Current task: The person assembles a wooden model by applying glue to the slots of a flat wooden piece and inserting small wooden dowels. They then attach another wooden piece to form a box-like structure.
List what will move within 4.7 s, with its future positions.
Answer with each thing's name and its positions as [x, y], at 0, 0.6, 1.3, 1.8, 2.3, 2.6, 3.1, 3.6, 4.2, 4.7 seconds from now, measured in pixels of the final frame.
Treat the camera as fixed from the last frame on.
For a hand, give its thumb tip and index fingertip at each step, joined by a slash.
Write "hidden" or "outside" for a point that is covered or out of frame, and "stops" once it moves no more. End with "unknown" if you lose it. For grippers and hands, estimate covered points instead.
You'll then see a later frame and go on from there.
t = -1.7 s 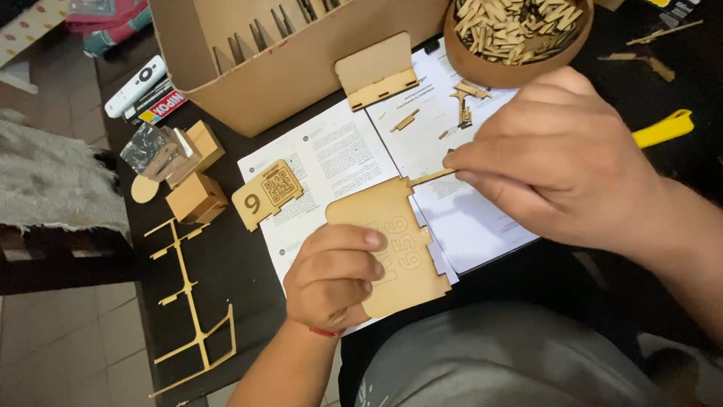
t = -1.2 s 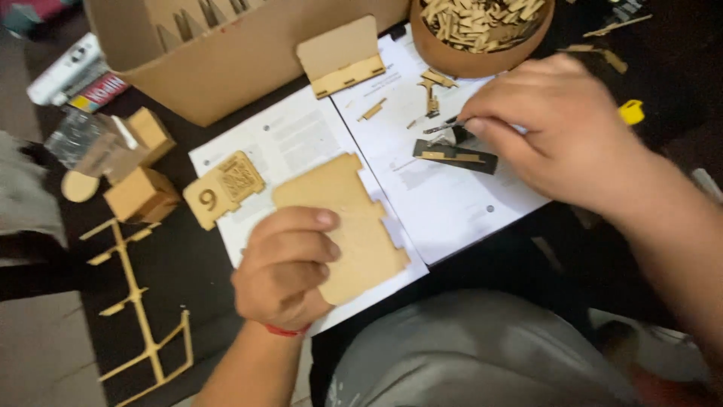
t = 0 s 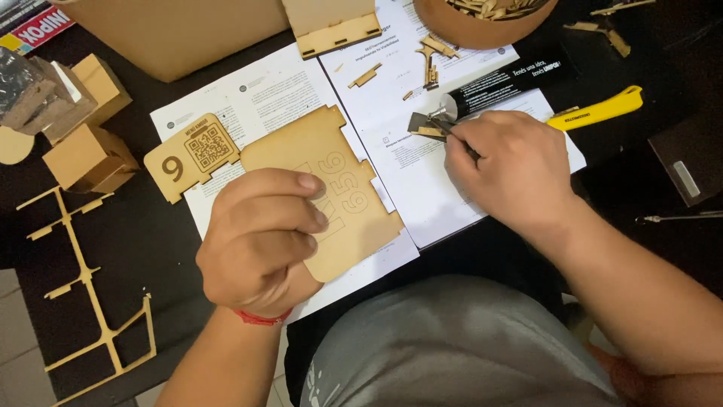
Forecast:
wooden panel engraved KM 656: [322, 194] [323, 191] [325, 195] [325, 197] [327, 198] [328, 200] [330, 205] [335, 212] [344, 225] [346, 227]
thin wooden glue stick: [461, 142] [444, 128] [423, 216] [431, 220] [423, 224] [426, 222] [406, 180] [414, 187] [415, 146] [409, 137]
left hand: [329, 242]/[309, 245] [329, 237]/[306, 243] [330, 231]/[301, 246] [339, 234]/[305, 248] [340, 236]/[305, 249] [340, 239]/[306, 250] [348, 246]/[309, 254] [332, 251]/[313, 261] [307, 254]/[310, 271] [310, 249]/[314, 270]
right hand: [463, 136]/[463, 144] [463, 142]/[456, 135] [445, 206]/[441, 199] [459, 206]/[447, 199] [455, 209]/[440, 202] [457, 211]/[441, 203] [435, 169]/[424, 163] [441, 169]/[432, 169] [445, 139]/[436, 134] [430, 124]/[426, 120]

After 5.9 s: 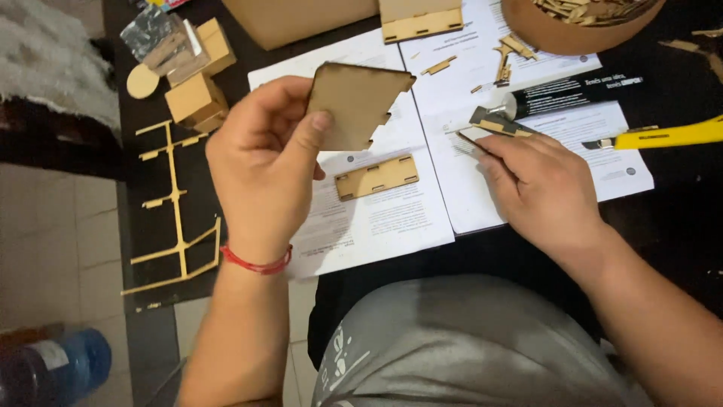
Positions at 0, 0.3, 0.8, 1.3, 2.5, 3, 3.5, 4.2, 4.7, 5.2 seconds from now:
wooden panel engraved KM 656: [352, 105] [357, 121] [352, 140] [379, 155] [367, 158] [365, 159] [364, 161] stops
thin wooden glue stick: [474, 144] [477, 153] [482, 156] hidden hidden hidden hidden hidden hidden hidden
left hand: [321, 110]/[312, 86] [325, 127]/[322, 101] [318, 138]/[331, 117] [363, 148]/[377, 135] [336, 157]/[318, 170] [334, 162]/[319, 174] [324, 198]/[344, 132] [331, 195]/[344, 129] [329, 201]/[344, 138] [342, 198]/[329, 165]
right hand: [487, 160]/[482, 140] [492, 162]/[485, 139] [492, 165]/[491, 148] [406, 131]/[391, 118] [397, 139]/[416, 146] [401, 140]/[419, 146] [400, 139]/[418, 145] [396, 140]/[408, 148] [398, 139]/[408, 150] [424, 155]/[421, 160]

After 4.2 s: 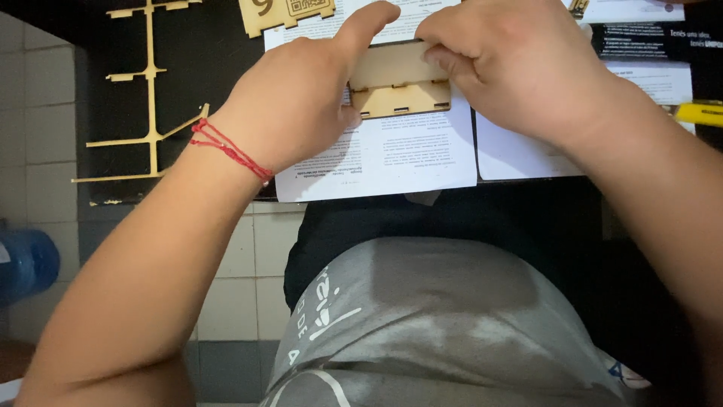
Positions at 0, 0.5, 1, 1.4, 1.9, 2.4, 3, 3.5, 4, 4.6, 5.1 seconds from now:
wooden panel engraved KM 656: [398, 66] [395, 67] [396, 72] [413, 68] [405, 77] [404, 83] [415, 67] outside [442, 143] [500, 261] [497, 295]
slotted wooden base strip: [401, 101] [401, 102] [401, 102] [409, 105] [403, 110] [404, 114] [408, 103] [388, 46] [446, 53] [480, 170] [479, 209]
left hand: [351, 102]/[386, 16] [346, 110]/[383, 30] [363, 110]/[357, 63] [393, 76]/[366, 71] [393, 79]/[363, 88] [384, 78]/[363, 88] [380, 73]/[369, 74] [354, 10]/[327, 5] [405, 136]/[414, 126] [453, 375]/[426, 127] [472, 380]/[448, 220]
right hand: [442, 50]/[454, 63] [445, 49]/[454, 64] [472, 74]/[468, 79] [475, 61]/[476, 68] [468, 70]/[470, 90] [452, 74]/[463, 86] [389, 213]/[385, 154] [385, 212]/[382, 152] [466, 252]/[520, 54] [538, 341]/[598, 158] [513, 363]/[575, 207]

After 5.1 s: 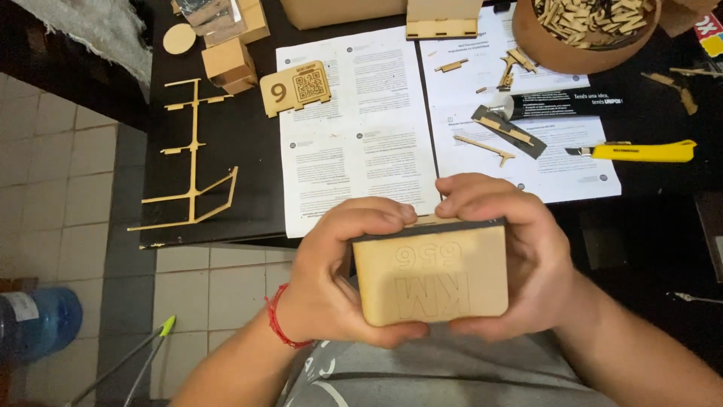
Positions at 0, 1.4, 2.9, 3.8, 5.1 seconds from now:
wooden panel engraved KM 656: [432, 277] [405, 242] [369, 65] [374, 75] [377, 72]
slotted wooden base strip: [429, 228] [402, 196] [395, 51] [401, 69] [396, 63]
short tabbed wooden scrap: [451, 66] [451, 66] outside [418, 4] [413, 97]
left hand: [421, 337]/[391, 227] [399, 288]/[350, 176] [354, 62]/[387, 31] [357, 65]/[404, 48] [370, 65]/[398, 36]
right hand: [454, 331]/[472, 217] [429, 279]/[423, 197] outside [415, 7]/outside [416, 98]/[407, 100]

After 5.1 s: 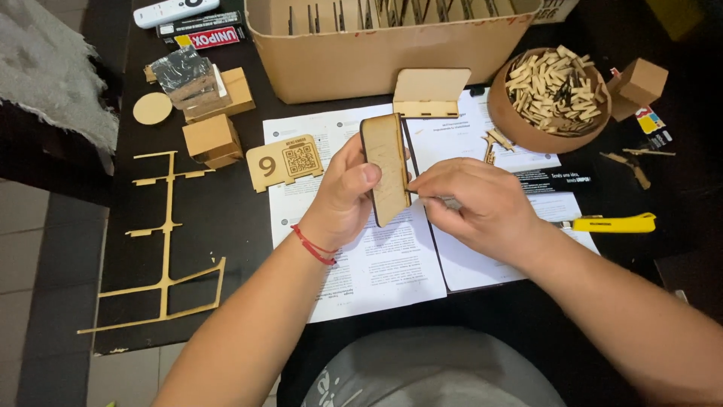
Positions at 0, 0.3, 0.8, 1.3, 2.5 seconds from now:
wooden panel engraved KM 656: [385, 170] [372, 165] [386, 169] [380, 194] [411, 179]
slotted wooden base strip: [404, 162] [398, 153] [414, 159] [421, 198] [404, 141]
short tabbed wooden scrap: [420, 192] [444, 233] [515, 184] [529, 136] [454, 188]
left hand: [383, 168]/[402, 134] [367, 165]/[391, 129] [372, 170]/[410, 140] [349, 183]/[427, 166] [418, 206]/[416, 135]
right hand: [422, 193]/[415, 195] [453, 234]/[453, 233] [519, 188]/[535, 191] [530, 146]/[544, 148] [451, 199]/[459, 196]

